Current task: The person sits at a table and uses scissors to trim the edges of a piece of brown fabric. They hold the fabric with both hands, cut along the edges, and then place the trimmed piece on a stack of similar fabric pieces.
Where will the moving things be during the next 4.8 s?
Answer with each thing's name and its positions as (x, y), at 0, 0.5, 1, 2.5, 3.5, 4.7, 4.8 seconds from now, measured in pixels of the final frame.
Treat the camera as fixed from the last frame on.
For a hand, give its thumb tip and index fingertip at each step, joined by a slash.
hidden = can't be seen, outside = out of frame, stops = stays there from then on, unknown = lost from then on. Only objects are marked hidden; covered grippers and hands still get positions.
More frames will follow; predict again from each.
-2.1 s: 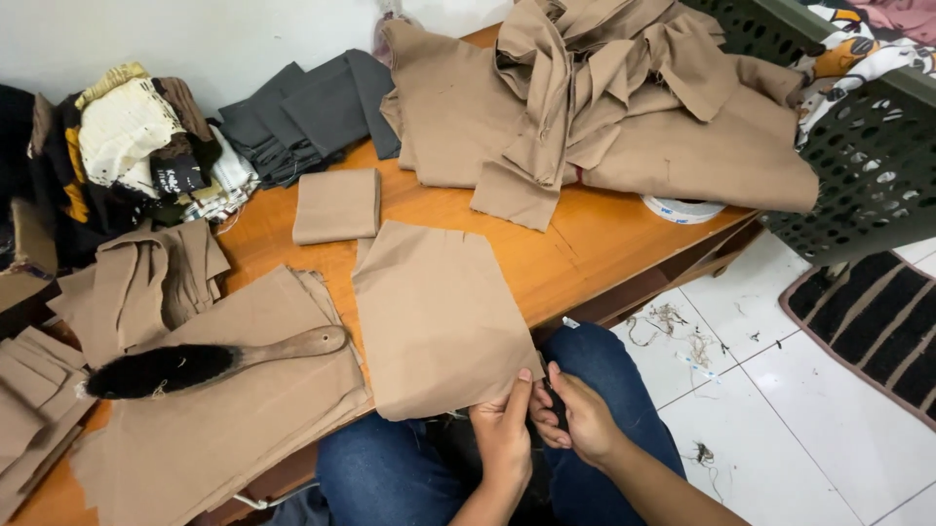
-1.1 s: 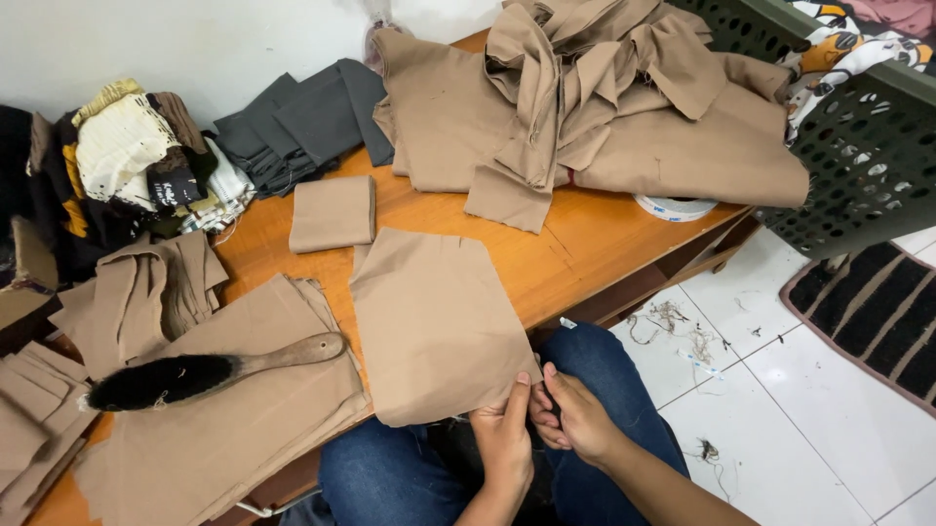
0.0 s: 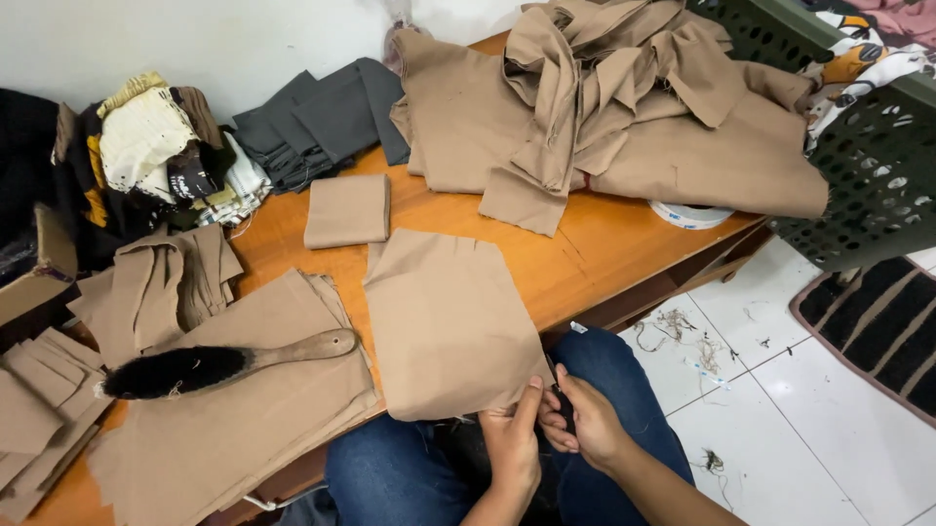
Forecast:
left hand: (533, 376)/(549, 390) (532, 373)/(544, 385) (529, 374)/(541, 385) (528, 376)/(536, 381) (532, 376)/(538, 380) (526, 374)/(529, 375) (522, 375)/(520, 371)

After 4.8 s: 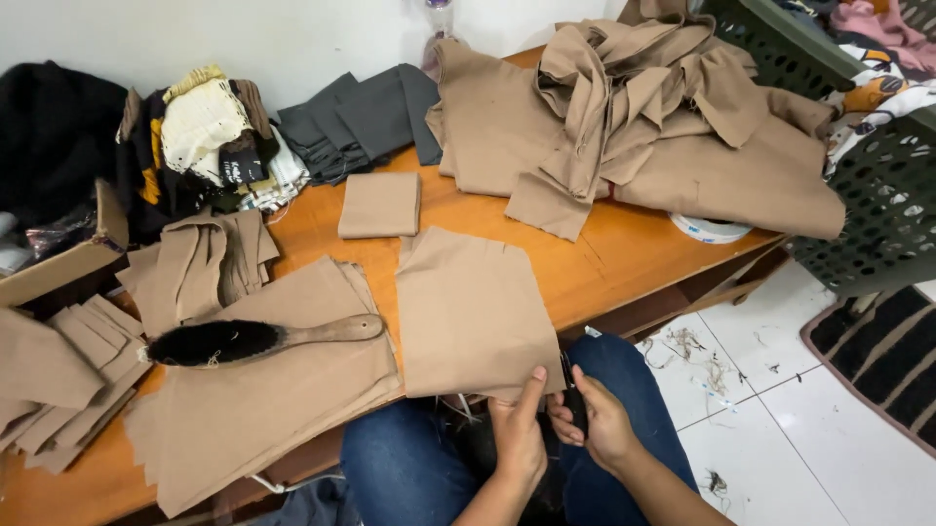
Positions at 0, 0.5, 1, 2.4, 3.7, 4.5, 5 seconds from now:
left hand: (541, 368)/(538, 366) (551, 372)/(551, 372) (553, 370)/(556, 373) (553, 372)/(559, 385) (553, 371)/(551, 370) (552, 373)/(555, 378) (554, 375)/(562, 385)

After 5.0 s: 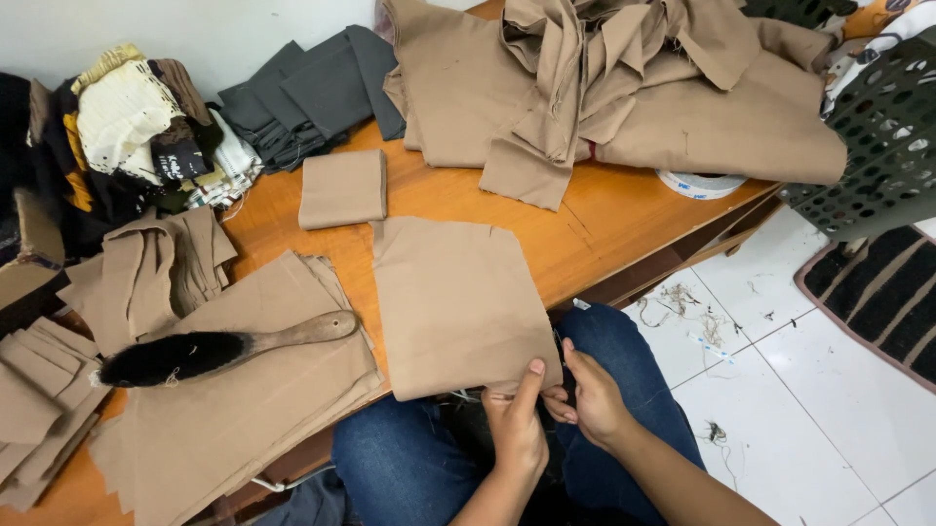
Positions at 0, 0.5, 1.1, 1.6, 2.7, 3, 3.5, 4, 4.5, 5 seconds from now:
small black scissors: (566, 373) (563, 371) (560, 366) (560, 361) (560, 358) (560, 357) (558, 347) (561, 357) (575, 332) (577, 353)
left hand: (543, 359)/(552, 368) (540, 358)/(553, 371) (529, 360)/(553, 383) (533, 363)/(536, 356) (531, 361)/(538, 357) (528, 361)/(536, 357) (527, 362)/(535, 356) (522, 366)/(529, 358) (521, 374)/(520, 357) (524, 382)/(501, 360)
right hand: (564, 340)/(559, 396) (563, 340)/(555, 389) (561, 335)/(542, 379) (563, 334)/(546, 383) (562, 332)/(551, 386) (563, 333)/(550, 386) (563, 333)/(555, 387) (561, 331)/(546, 385) (541, 339)/(548, 336) (588, 323)/(574, 383)

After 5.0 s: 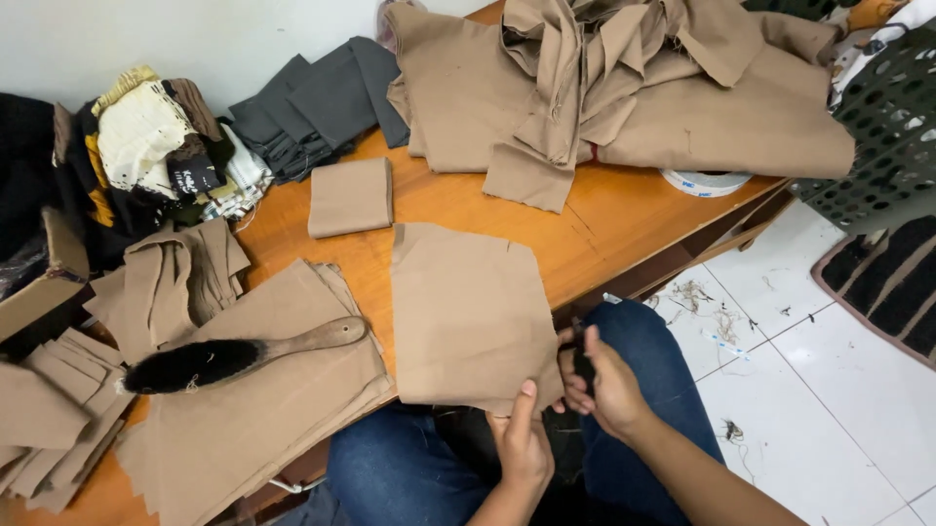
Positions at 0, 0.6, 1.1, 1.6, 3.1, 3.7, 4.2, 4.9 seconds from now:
small black scissors: (582, 355) (578, 355) (580, 376) (579, 370) stops
left hand: (530, 384)/(507, 362) (553, 363)/(555, 368) (553, 355)/(551, 364) (556, 358)/(554, 366) (557, 362)/(560, 389) (559, 366)/(562, 380) stops
right hand: (592, 325)/(579, 385) (585, 337)/(566, 373) (579, 341)/(548, 370) (581, 335)/(541, 350) (580, 331)/(553, 362) stops

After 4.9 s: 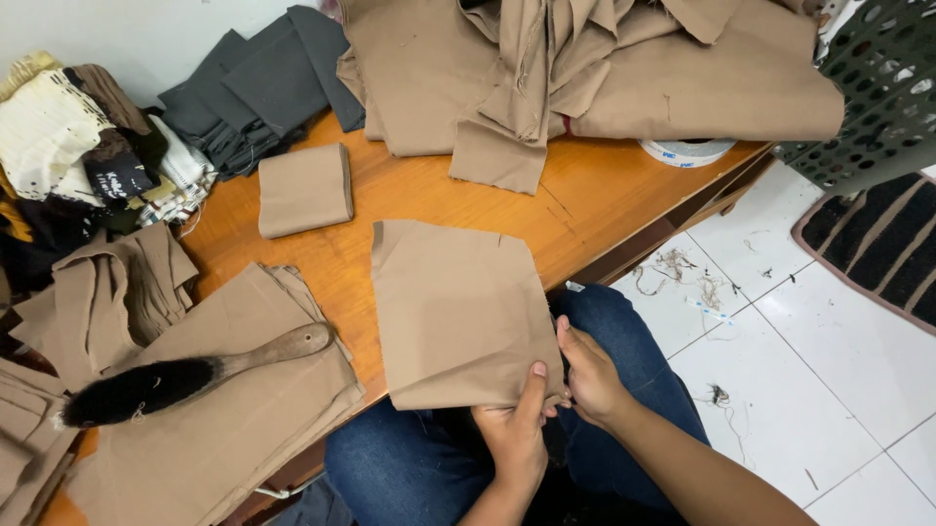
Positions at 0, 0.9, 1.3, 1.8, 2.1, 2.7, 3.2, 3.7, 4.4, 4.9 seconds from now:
small black scissors: (562, 355) (564, 343) (561, 335) (565, 328) (561, 321) (566, 332) (564, 334) (564, 326) stops
right hand: (562, 317)/(540, 358) (568, 312)/(530, 340) (567, 313)/(525, 331) (571, 311)/(540, 328) (570, 305)/(536, 337) (570, 304)/(545, 329) (564, 308)/(537, 327) (570, 301)/(533, 320) (570, 305)/(541, 324) (571, 307)/(538, 329)

